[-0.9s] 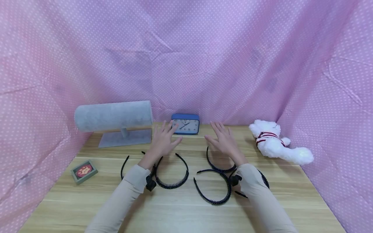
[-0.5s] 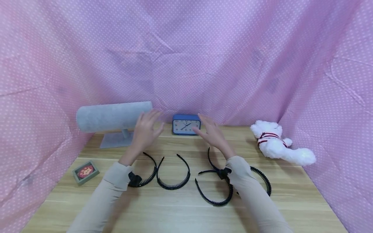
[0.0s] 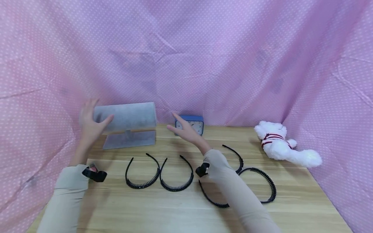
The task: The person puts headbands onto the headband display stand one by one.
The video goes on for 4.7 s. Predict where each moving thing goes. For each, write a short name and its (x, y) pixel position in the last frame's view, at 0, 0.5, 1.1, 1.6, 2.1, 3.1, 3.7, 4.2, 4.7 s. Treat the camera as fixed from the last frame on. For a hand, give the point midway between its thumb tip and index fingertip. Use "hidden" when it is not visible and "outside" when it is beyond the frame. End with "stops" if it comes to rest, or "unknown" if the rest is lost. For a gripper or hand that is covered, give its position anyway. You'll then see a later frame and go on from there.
grey velvet headband display stand: (120, 122) (120, 122) (127, 123) (136, 124) (139, 124) stops
left hand: (101, 106) (81, 117) (91, 118) (100, 119) (103, 120) (103, 119) (107, 118) stops
right hand: (168, 118) (150, 119) (159, 125) (169, 128) (172, 129) (179, 161) (186, 183) (188, 185) (187, 179)

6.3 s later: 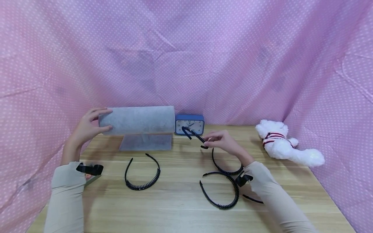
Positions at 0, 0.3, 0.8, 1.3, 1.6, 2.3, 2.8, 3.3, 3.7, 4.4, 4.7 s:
black toothed headband: (195, 135) (195, 131) (194, 125) (188, 121) (183, 119) (177, 117) (172, 119) (171, 119) (170, 120) stops
right hand: (203, 143) (204, 139) (202, 133) (194, 128) (189, 126) (178, 121) (172, 123) (171, 124) (170, 121) (167, 116) (164, 116)

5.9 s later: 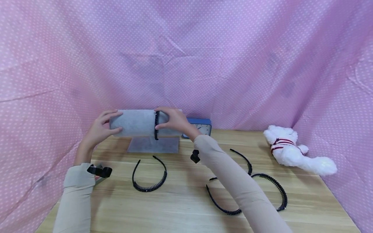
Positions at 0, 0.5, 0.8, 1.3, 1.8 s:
black toothed headband: (157, 124) (149, 124) (145, 124) stops
right hand: (152, 119) (144, 119) (139, 119) (140, 120) (147, 126)

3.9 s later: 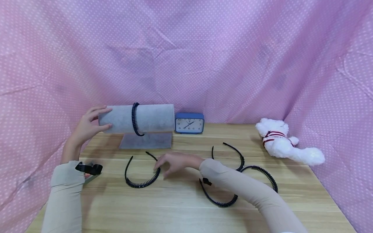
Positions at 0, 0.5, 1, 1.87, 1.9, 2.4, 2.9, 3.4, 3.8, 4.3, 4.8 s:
black toothed headband: (142, 173) (150, 170) (161, 171) (172, 165) (173, 165) (183, 157) (187, 149) (193, 139) (196, 132) (195, 125) (190, 122)
right hand: (156, 176) (163, 175) (172, 175) (181, 170) (182, 169) (189, 162) (195, 152) (202, 141) (205, 135) (204, 129) (198, 125)

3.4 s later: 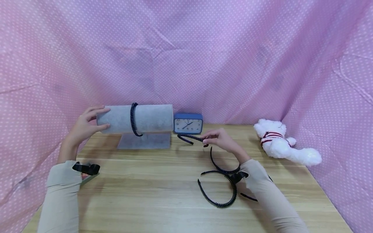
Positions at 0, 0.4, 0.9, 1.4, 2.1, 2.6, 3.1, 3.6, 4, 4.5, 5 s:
black toothed headband: (192, 139) (195, 132) (194, 125) (189, 122) (183, 116) (180, 114) (175, 117) (172, 118) stops
right hand: (200, 141) (204, 136) (203, 129) (197, 125) (189, 118) (184, 115) (175, 120) (170, 123) (170, 123) (170, 117) (169, 111)

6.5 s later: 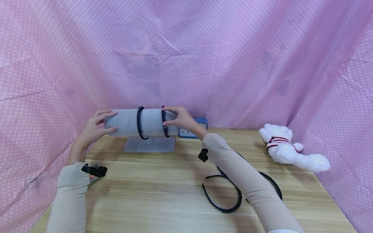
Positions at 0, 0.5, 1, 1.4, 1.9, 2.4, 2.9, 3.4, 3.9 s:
black toothed headband: (165, 122) (161, 122) (156, 122) (152, 122) (148, 122) stops
right hand: (160, 117) (155, 117) (150, 118) (146, 118) (142, 118) (141, 118) (144, 121) (164, 131) (192, 155)

